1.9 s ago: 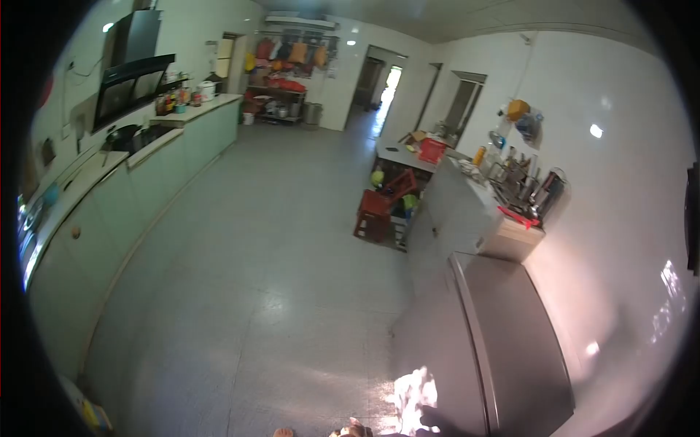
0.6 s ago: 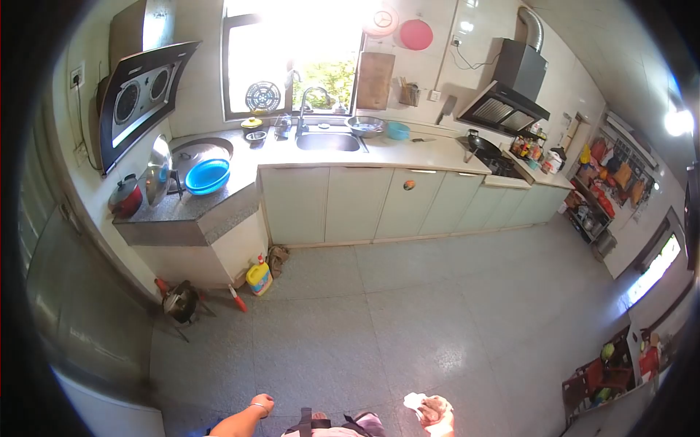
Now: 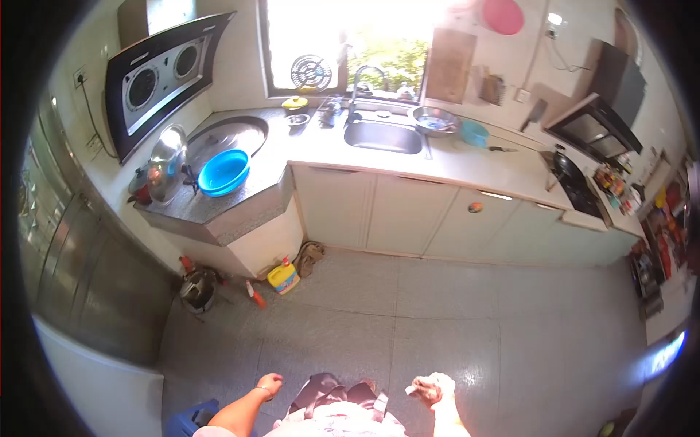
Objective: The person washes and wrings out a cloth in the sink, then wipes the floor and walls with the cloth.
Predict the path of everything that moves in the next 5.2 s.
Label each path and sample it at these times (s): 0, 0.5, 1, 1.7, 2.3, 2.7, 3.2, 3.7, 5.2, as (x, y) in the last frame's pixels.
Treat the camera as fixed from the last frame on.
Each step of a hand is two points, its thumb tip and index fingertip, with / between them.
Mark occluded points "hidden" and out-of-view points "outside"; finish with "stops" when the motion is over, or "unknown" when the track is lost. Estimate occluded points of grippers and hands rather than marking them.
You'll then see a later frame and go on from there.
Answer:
gray-brown cloth: (425, 390) (399, 212) (351, 143) (291, 129) (279, 130) (290, 140) (380, 125) (383, 138) (378, 141)
left hand: (280, 384)/(281, 380) (295, 302)/(295, 300) (341, 137)/(339, 144) (289, 127)/(281, 125) (286, 127)/(272, 130) (292, 128)/(293, 136) (368, 117)/(369, 118) (360, 122)/(356, 116) (376, 129)/(378, 135)
right hand: (410, 389)/(421, 387) (422, 205)/(412, 206) (360, 131)/(353, 136) (350, 134)/(346, 139) (339, 144)/(337, 146) (357, 135)/(354, 136) (388, 124)/(379, 125) (381, 128)/(380, 134) (383, 127)/(388, 135)

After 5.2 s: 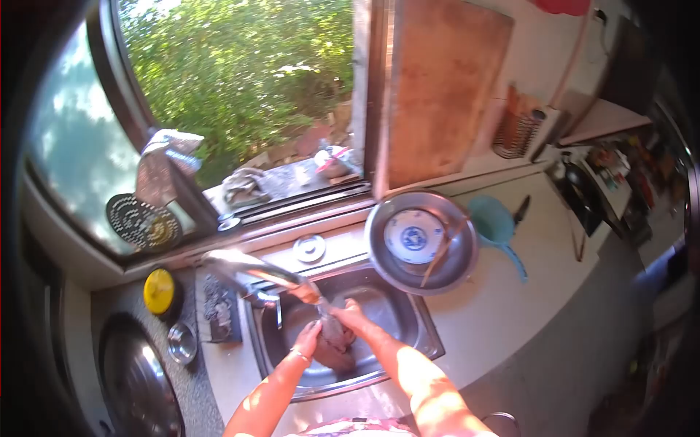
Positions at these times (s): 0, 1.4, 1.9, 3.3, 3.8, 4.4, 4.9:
gray-brown cloth: (334, 344) (321, 327) (338, 331) (321, 329) (310, 344) (330, 324) (340, 329)
left hand: (319, 321)/(325, 320) (303, 324)/(310, 323) (365, 338)/(383, 342) (304, 310)/(325, 311) (317, 350)/(318, 332) (310, 312)/(328, 312) (287, 312)/(291, 308)
right hand: (328, 306)/(340, 302) (331, 324)/(335, 313) (302, 344)/(304, 334) (317, 295)/(325, 295) (293, 333)/(296, 334) (335, 298)/(341, 302) (316, 315)/(318, 305)

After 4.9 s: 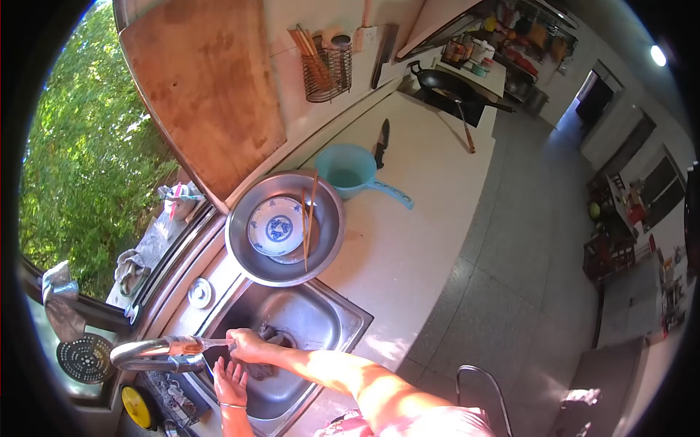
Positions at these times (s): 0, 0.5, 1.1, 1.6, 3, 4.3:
gray-brown cloth: (264, 352) (257, 335) (250, 371) (252, 356) (242, 363) (266, 372)
left hand: (214, 363)/(219, 356) (200, 370)/(215, 368) (229, 355)/(247, 347) (231, 366)/(248, 350) (228, 363)/(241, 351) (297, 386)/(301, 377)
right hand: (235, 352)/(231, 342) (232, 354)/(231, 343) (225, 370)/(210, 355) (276, 314)/(247, 337) (227, 339)/(232, 333) (248, 367)/(247, 366)

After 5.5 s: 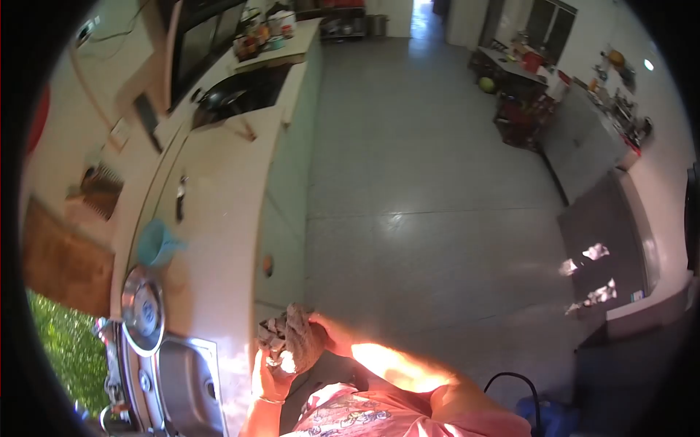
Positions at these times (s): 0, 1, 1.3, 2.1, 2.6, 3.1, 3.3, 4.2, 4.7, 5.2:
gray-brown cloth: (291, 340) (428, 161) (457, 151) (472, 101) (502, 80) (522, 82) (532, 80) (591, 101) (581, 98) (595, 117)
left hand: (265, 347)/(276, 338) (423, 160)/(430, 167) (448, 152)/(454, 157) (478, 82)/(484, 89) (505, 83)/(507, 88) (519, 81)/(520, 83) (530, 77)/(529, 80) (550, 91)/(550, 93) (551, 94)/(551, 97) (523, 92)/(521, 95)
right hand: (308, 313)/(298, 319) (430, 139)/(430, 143) (463, 122)/(450, 127) (462, 101)/(463, 101) (509, 73)/(507, 82) (526, 78)/(523, 80) (537, 79)/(533, 80) (595, 102)/(595, 103) (579, 96)/(584, 99) (599, 116)/(600, 121)

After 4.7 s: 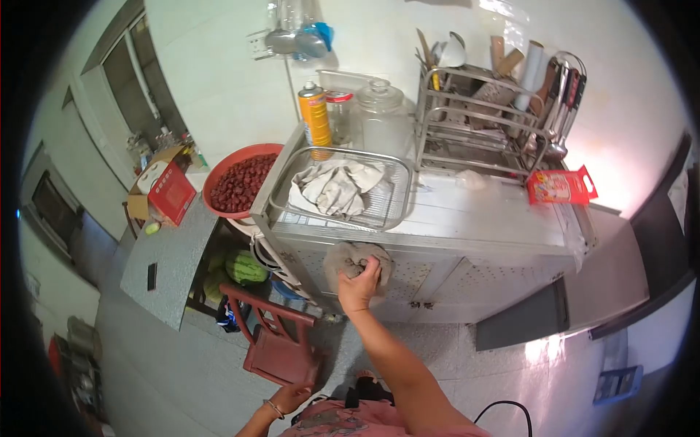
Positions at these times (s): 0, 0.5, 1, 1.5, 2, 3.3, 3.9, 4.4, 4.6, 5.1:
gray-brown cloth: (357, 267) (457, 277) (533, 263) (482, 258) (385, 263) (162, 367) (124, 329) (107, 294) (109, 286) (101, 277)
left hand: (308, 394)/(309, 384) (270, 420)/(273, 417) (286, 375)/(289, 370) (299, 377)/(296, 374) (293, 429)/(294, 425) outside (194, 432)/(196, 430) (134, 397)/(137, 397) (113, 367)/(115, 367) (107, 345)/(110, 345)
right hand: (347, 271)/(369, 257) (472, 267)/(483, 268) (550, 245)/(560, 243) (489, 254)/(499, 242) (380, 262)/(396, 252) (158, 365)/(157, 356) (121, 327)/(121, 321) (104, 289)/(107, 283) (105, 281)/(109, 275) (98, 272)/(103, 271)

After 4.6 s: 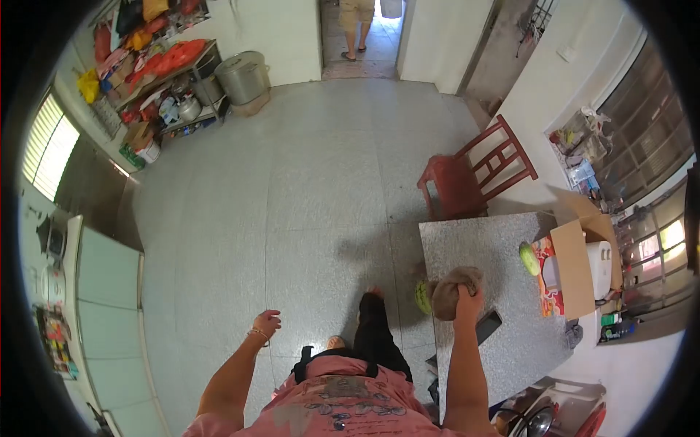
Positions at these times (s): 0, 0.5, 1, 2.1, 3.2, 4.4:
gray-brown cloth: (454, 293) (426, 197) (406, 196) (388, 138) (383, 216) (379, 217)
left hand: (278, 321)/(280, 314) (296, 258)/(299, 256) (254, 182)/(259, 184) (360, 87)/(361, 91) (383, 155)/(384, 159) (378, 168)/(379, 172)
right hand: (461, 283)/(469, 276) (433, 186)/(436, 189) (420, 184)/(419, 195) (390, 136)/(384, 146) (389, 216)/(392, 222) (387, 213)/(388, 218)

